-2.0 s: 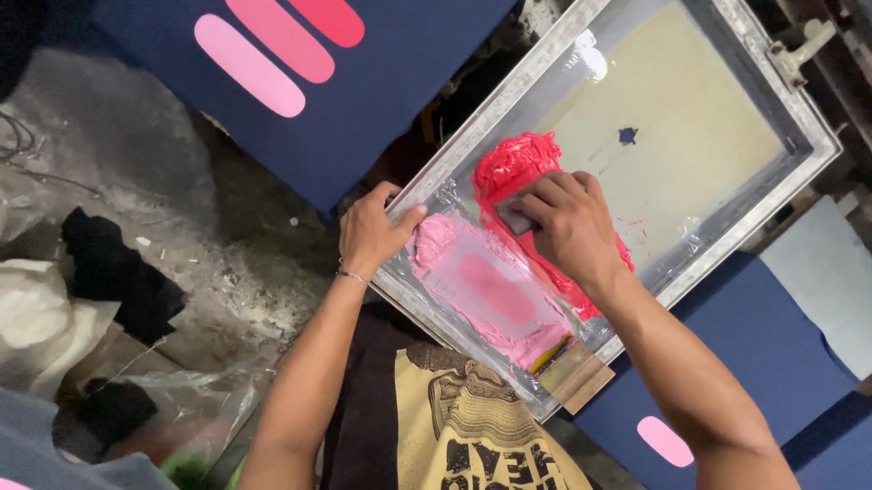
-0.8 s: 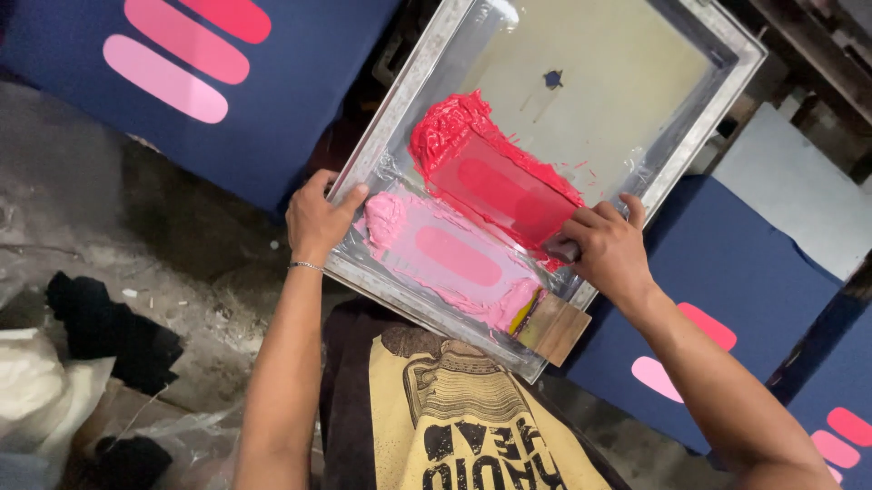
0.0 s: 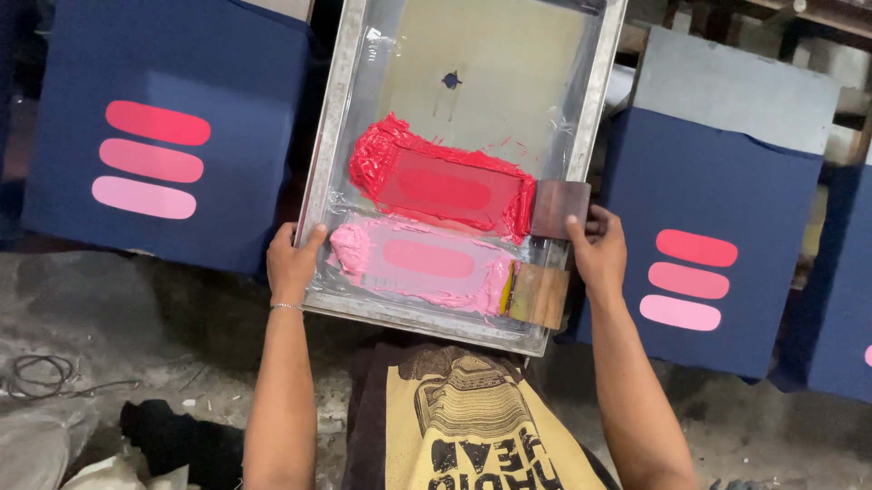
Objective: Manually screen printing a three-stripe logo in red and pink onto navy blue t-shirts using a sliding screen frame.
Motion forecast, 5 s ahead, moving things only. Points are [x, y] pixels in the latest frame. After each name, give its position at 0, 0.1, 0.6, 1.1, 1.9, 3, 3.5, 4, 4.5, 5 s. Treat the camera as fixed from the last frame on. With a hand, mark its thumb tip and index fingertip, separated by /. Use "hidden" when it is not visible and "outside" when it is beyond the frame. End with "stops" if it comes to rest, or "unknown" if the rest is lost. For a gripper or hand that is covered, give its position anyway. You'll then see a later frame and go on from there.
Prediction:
metal screen printing frame: [456, 147] [456, 148] [455, 157] [459, 159] [457, 158] [462, 163] [462, 161] [465, 162] [462, 154] [473, 155]
left hand: [324, 227]/[311, 231] [326, 229]/[313, 238] [317, 226]/[309, 249] [314, 227]/[311, 256] [307, 229]/[308, 243] [312, 248]/[306, 243] [272, 280]/[273, 273] [342, 307]/[342, 328] [335, 302]/[331, 316] [339, 302]/[334, 305]
right hand: [575, 217]/[597, 210] [591, 250]/[585, 251] [587, 301]/[553, 287] [602, 312]/[566, 290] [581, 301]/[555, 289] [576, 300]/[570, 283] [567, 289]/[566, 281] [561, 295]/[559, 278] [637, 305]/[661, 291] [655, 289]/[687, 273]

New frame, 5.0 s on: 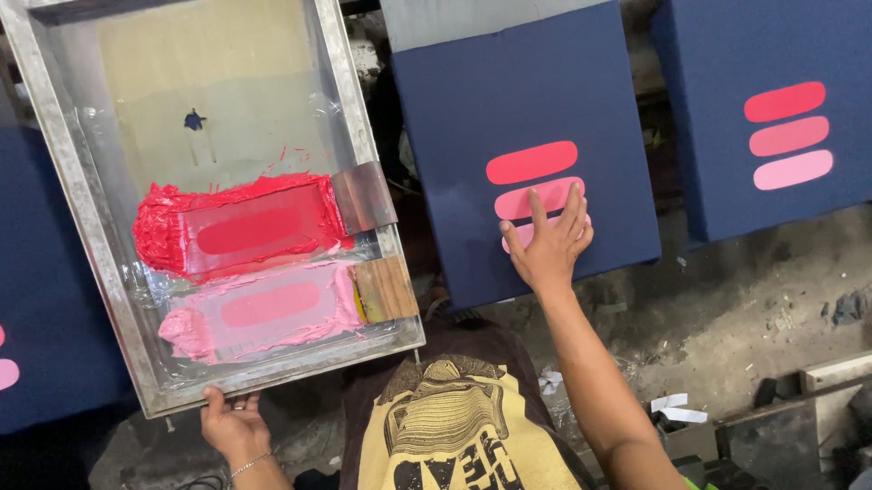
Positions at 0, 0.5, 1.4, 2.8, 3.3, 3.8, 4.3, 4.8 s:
left hand: [211, 384]/[214, 386] [209, 383]/[215, 388] [208, 390]/[214, 390] [276, 357]/[282, 352] [310, 400]/[314, 406] [360, 385]/[355, 390] stops
right hand: [504, 223]/[530, 191] [507, 226]/[527, 195] [607, 222]/[529, 196] [257, 256]/[245, 256] [482, 235]/[488, 246] [528, 220]/[544, 227] [611, 216]/[614, 222] [585, 209]/[605, 207]

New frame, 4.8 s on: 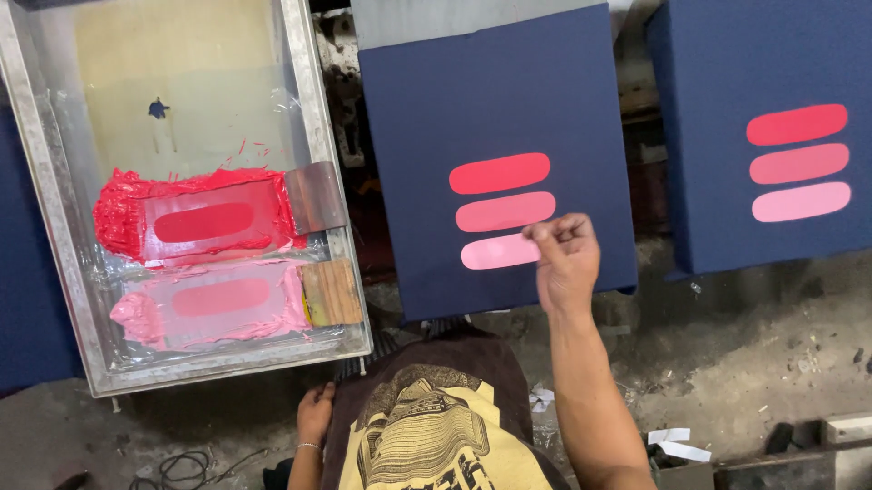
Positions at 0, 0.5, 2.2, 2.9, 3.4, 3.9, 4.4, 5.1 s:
metal screen printing frame: [191, 182] [191, 182] [191, 182] [191, 182] [191, 182] [184, 169] [153, 183] [167, 182]
left hand: [331, 382]/[328, 388] [329, 379]/[324, 383] outside outside outside outside outside [79, 319]/[52, 293]
right hand: [540, 230]/[563, 229] [514, 225]/[571, 174] unknown

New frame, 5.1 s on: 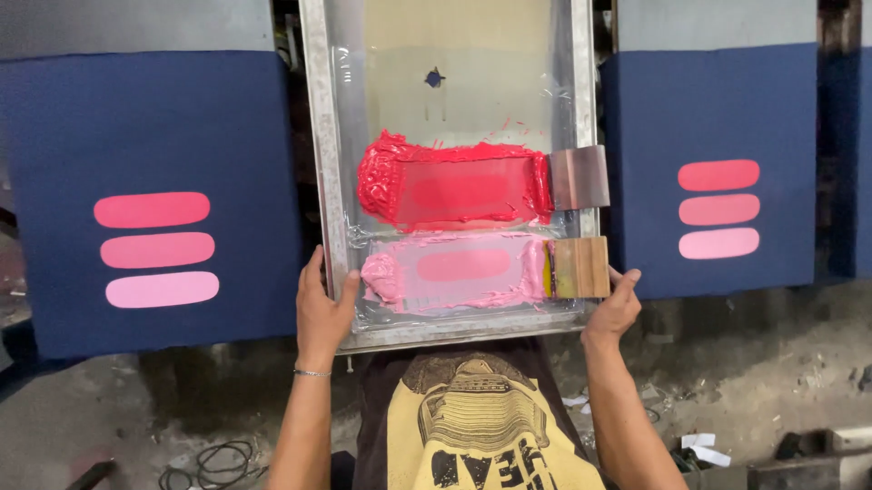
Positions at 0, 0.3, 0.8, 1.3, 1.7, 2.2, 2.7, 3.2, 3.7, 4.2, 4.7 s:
metal screen printing frame: [456, 150] [461, 151] [456, 151] [455, 138] [442, 136] [447, 144] [453, 141] [459, 142] [445, 145] [459, 139] [442, 141]
dark brown squeegee: [576, 178] [576, 178] [574, 176] [417, 190] [398, 198] [452, 201] [514, 198] [551, 178] [569, 178] stops
light wooden squeegee with yellow blade: [578, 268] [578, 268] [578, 268] [578, 268] [578, 268] [578, 268] [578, 268] [578, 268] [578, 268] [518, 264] [415, 281]
left hand: [355, 275]/[318, 248] [346, 258]/[320, 246] [342, 243]/[336, 246] [340, 243]/[336, 250] [340, 242]/[335, 248] [341, 243]/[333, 248] [335, 241]/[328, 246] [334, 235]/[331, 239] [330, 236]/[326, 242] [339, 234]/[335, 238] [340, 229]/[337, 229]
right hand: [637, 273]/[606, 263] [635, 274]/[605, 265] [580, 182]/[607, 152] [437, 184]/[410, 193] [403, 201]/[393, 203] [448, 207]/[453, 203] [511, 199]/[518, 199] [554, 183]/[562, 167] [596, 214]/[613, 202] [512, 266]/[525, 254] [420, 274]/[414, 285]

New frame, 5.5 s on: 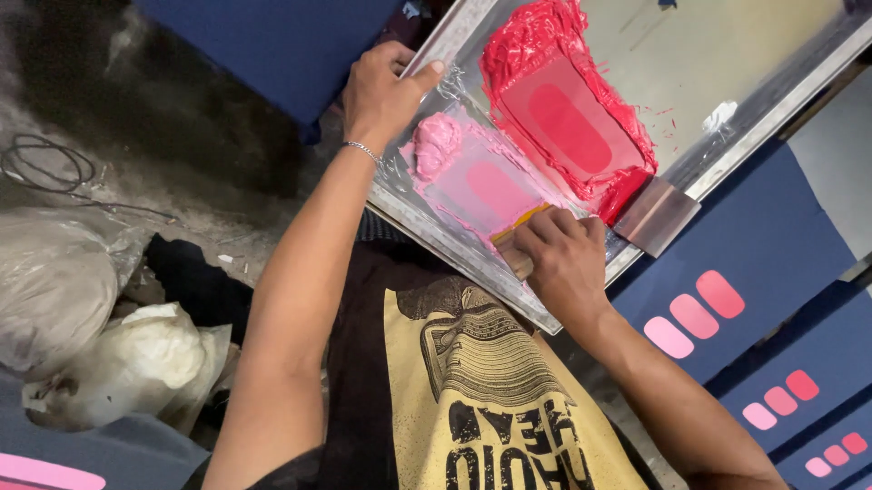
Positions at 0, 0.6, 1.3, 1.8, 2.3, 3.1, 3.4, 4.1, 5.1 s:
metal screen printing frame: [613, 88] [625, 91] [630, 100] [643, 100] [636, 104] [623, 99] [610, 89] [622, 97] [623, 91]
light wooden squeegee with yellow blade: [526, 241] [592, 260] [594, 275] [610, 283] [598, 276] [606, 285] [594, 276] [487, 207] [466, 194]
left hand: [439, 66]/[421, 74] [424, 77]/[401, 82] [417, 101]/[384, 122] [412, 114]/[392, 135] [409, 103]/[384, 123] [405, 108]/[373, 115] [417, 112]/[375, 96] [416, 114]/[390, 99] [408, 118]/[390, 102]
right hand: [544, 247]/[529, 250] [592, 275]/[603, 258] [614, 272]/[612, 262] [634, 289]/[628, 276] [616, 280]/[615, 268] [625, 288]/[621, 268] [610, 270]/[613, 259] [491, 220]/[480, 213] [478, 192]/[462, 194]

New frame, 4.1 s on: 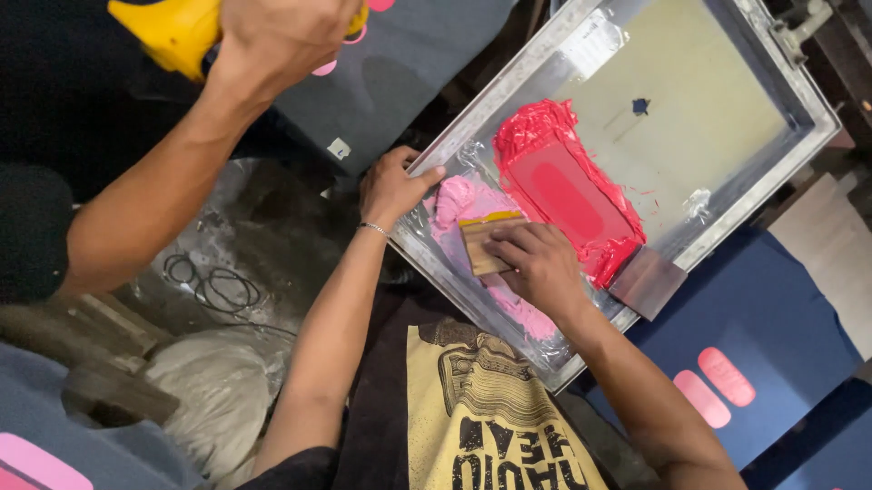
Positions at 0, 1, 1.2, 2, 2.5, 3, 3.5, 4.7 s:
dark brown squeegee: [646, 283] [646, 283] [646, 283] [646, 283] [646, 283] [646, 283] [646, 275] [618, 209]
light wooden squeegee with yellow blade: [493, 242] [476, 231] [483, 247] [572, 320] [597, 341] [588, 345] stops
left hand: [442, 171]/[422, 161] [435, 173]/[422, 163] [437, 173]/[422, 163] [444, 170]/[424, 157] [499, 173]/[489, 158] [495, 168]/[486, 157] [500, 150]/[495, 141] [473, 122]/[454, 128]
right hand: [496, 259]/[487, 249] [486, 234]/[473, 235] [488, 242]/[486, 250] [576, 333]/[574, 322] [594, 349]/[606, 350] [585, 349]/[619, 351] [658, 292]/[688, 293] [613, 216]/[632, 201]

